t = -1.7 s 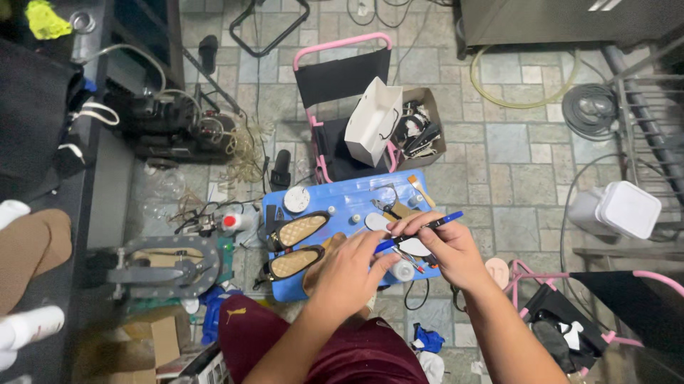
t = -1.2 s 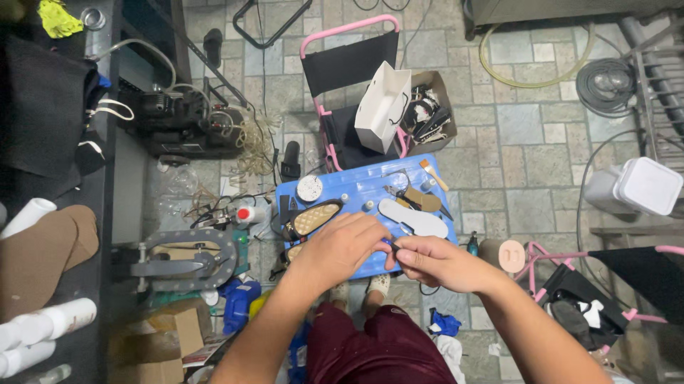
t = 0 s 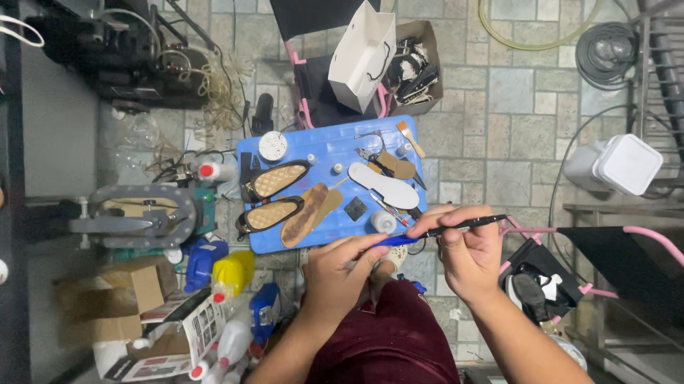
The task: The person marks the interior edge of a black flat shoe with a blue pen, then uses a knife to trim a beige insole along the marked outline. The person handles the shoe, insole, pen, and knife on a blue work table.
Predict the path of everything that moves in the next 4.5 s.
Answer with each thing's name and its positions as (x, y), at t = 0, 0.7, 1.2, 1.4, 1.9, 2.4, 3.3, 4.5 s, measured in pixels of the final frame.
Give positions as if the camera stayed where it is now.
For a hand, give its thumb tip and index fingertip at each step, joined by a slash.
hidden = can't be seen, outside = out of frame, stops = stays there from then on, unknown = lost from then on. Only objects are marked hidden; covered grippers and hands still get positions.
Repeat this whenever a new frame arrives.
black marker pen with blue cap: (440, 230) (499, 177) (434, 219) (433, 218) (404, 225) (403, 220) (400, 224) hidden
large white squeeze bottle: (383, 222) (383, 222) (383, 222) (383, 222) (402, 202) (391, 203) (387, 206) (337, 130)
left hand: (380, 247)/(380, 234) (360, 305)/(352, 301) (367, 268)/(366, 258) (373, 266)/(373, 256) (371, 263)/(368, 259) (406, 223)/(404, 216) (390, 226)/(389, 221) (361, 291)/(359, 287)
right hand: (450, 232)/(448, 219) (499, 176)/(498, 178) (428, 228)/(427, 219) (430, 234)/(427, 221) (384, 232)/(398, 210) (381, 224)/(393, 203) (381, 228)/(391, 206) (333, 139)/(340, 128)

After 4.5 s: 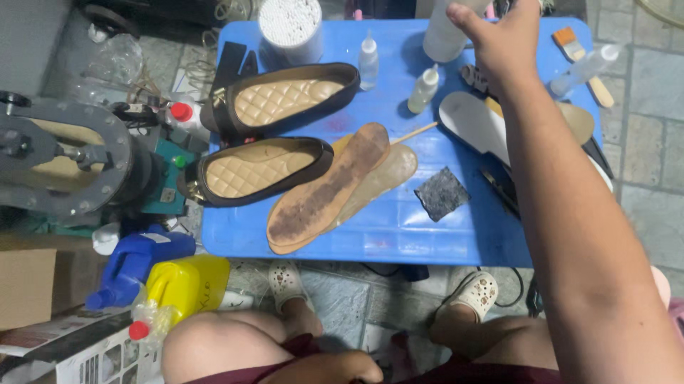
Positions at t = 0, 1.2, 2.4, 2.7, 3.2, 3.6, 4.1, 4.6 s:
black marker pen with blue cap: hidden hidden (454, 120) (522, 149) (527, 163) (506, 164) (473, 167) (476, 148)
large white squeeze bottle: (449, 28) (419, 26) (424, 48) stops
black flat shoe with gold buckle: (256, 171) (256, 171) (360, 180) (415, 195) (435, 169) (392, 183) (370, 196) (372, 197)
stack of worn brown insoles: (328, 187) (332, 169) (235, 165) (269, 159) (251, 173) stops
glossy beige sole: (372, 181) (372, 181) (372, 181) (372, 181) (341, 199) (329, 215) (341, 230) hidden
left hand: (398, 362)/(392, 352) (336, 215)/(308, 185) (219, 204)/(195, 171) (289, 198)/(269, 168) (309, 245)/(294, 177) (321, 256)/(308, 169) (309, 242)/(314, 184) (324, 246)/(318, 182)
right hand: (456, 17)/outside (438, 17)/outside (444, 132)/(445, 132) (507, 156)/(504, 168) (516, 171)/(497, 179) (490, 173)/(480, 182) (451, 172)/(461, 178) (454, 170)/(450, 143)

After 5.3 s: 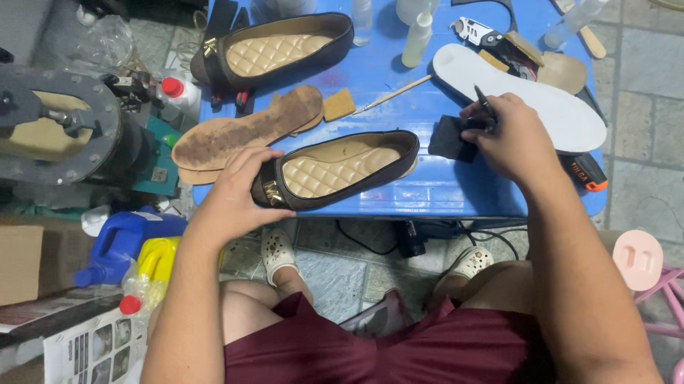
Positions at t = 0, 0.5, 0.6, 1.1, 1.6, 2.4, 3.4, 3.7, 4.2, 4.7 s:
black marker pen with blue cap: (486, 109) (506, 106) (507, 108) (477, 94) (456, 77) (449, 78) (454, 118) (445, 199) (403, 203) (383, 211)
black square piece: (453, 139) (454, 110) (454, 109) (424, 97) (393, 82) (387, 86) (381, 87) stops
left hand: (291, 217)/(280, 154) (305, 222)/(293, 142) (308, 225)/(293, 140) (318, 220)/(314, 139) (329, 218)/(324, 136) (335, 216)/(325, 133) (318, 182)/(316, 148) (305, 212)/(305, 183) (301, 207)/(300, 193) (322, 216)/(312, 192)
right hand: (468, 137)/(467, 113) (473, 104)/(478, 102) (476, 103)/(480, 100) (442, 89)/(447, 80) (410, 81)/(422, 69) (414, 93)/(428, 83) (453, 137)/(438, 116) (454, 190)/(439, 175) (383, 214)/(369, 203) (363, 216)/(357, 205)

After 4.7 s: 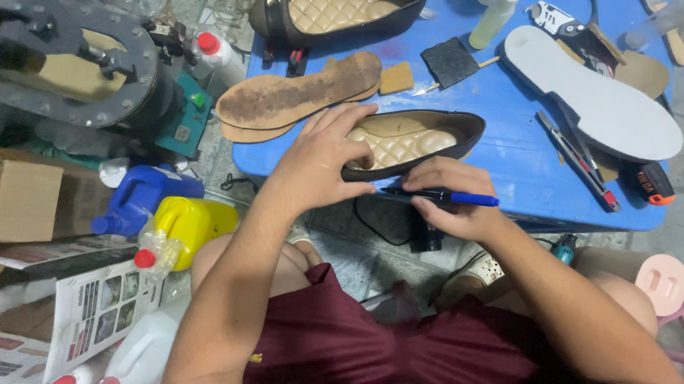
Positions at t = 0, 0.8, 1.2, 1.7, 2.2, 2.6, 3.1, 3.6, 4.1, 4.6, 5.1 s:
black marker pen with blue cap: (440, 196) (454, 185) (444, 189) (434, 188) (427, 191) (427, 190) (447, 186) (473, 179) (502, 167) (519, 150) (519, 133)
left hand: (369, 193)/(364, 167) (383, 181)/(381, 159) (383, 177)/(381, 157) (379, 173)/(381, 157) (378, 173)/(380, 158) (379, 175)/(381, 159) (380, 174)/(381, 158) (380, 174)/(381, 158) (378, 174)/(379, 158) (379, 176)/(377, 160) (386, 177)/(397, 146)
right hand: (416, 199)/(413, 187) (432, 187)/(428, 174) (425, 190)/(419, 174) (414, 192)/(409, 176) (408, 195)/(404, 178) (408, 195)/(405, 179) (426, 186)/(426, 171) (447, 179)/(446, 163) (474, 167)/(475, 154) (489, 153)/(489, 145) (495, 134)/(494, 122)

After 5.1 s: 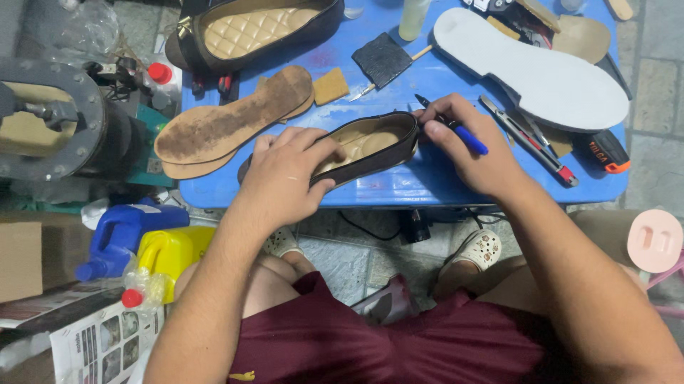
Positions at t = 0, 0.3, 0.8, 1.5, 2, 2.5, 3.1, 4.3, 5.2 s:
black marker pen with blue cap: (452, 125) (443, 126) (438, 126) (440, 125) (443, 128) (468, 180) (428, 188) (468, 140) (496, 87)
left hand: (331, 188)/(336, 155) (332, 190)/(335, 119) (333, 198)/(333, 126) (358, 192)/(343, 122) (394, 169)/(386, 147) (387, 159)/(371, 141) (388, 159)/(374, 141) (389, 160)/(375, 145) (389, 168)/(385, 146)
right hand: (428, 129)/(428, 117) (408, 152)/(423, 119) (402, 147)/(420, 121) (403, 145)/(423, 121) (408, 146)/(426, 119) (451, 185)/(443, 169) (413, 192)/(406, 176) (446, 143)/(446, 140) (474, 82)/(471, 86)

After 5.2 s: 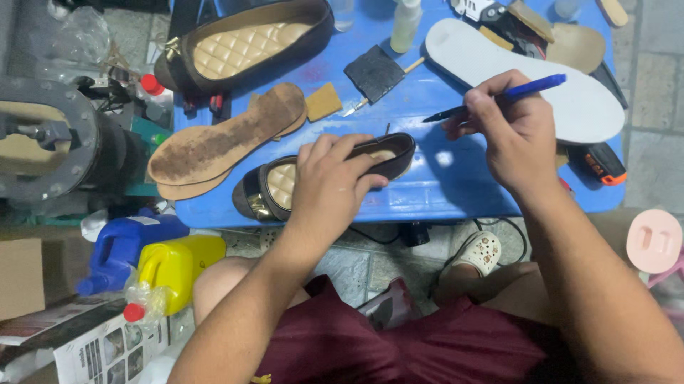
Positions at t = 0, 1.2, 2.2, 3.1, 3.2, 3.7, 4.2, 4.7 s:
black marker pen with blue cap: (495, 99) (393, 94) (458, 117) (474, 177) (472, 180) (438, 224) (508, 186) (462, 163)
black flat shoe with gold buckle: (325, 176) (337, 174) (334, 169) (359, 184) (363, 185) (354, 195) (371, 194) (367, 187)
left hand: (386, 183)/(382, 160) (370, 195)/(351, 141) (359, 198)/(352, 141) (323, 219)/(341, 131) (305, 208)/(322, 128) (362, 240)/(367, 224) (322, 208)/(344, 185) (318, 227)/(330, 159)
right hand: (472, 95)/(469, 98) (379, 102)/(378, 111) (429, 144)/(428, 129) (435, 205)/(463, 200) (427, 218)/(455, 190) (402, 261)/(421, 244) (444, 229)/(477, 149) (428, 221)/(439, 152)

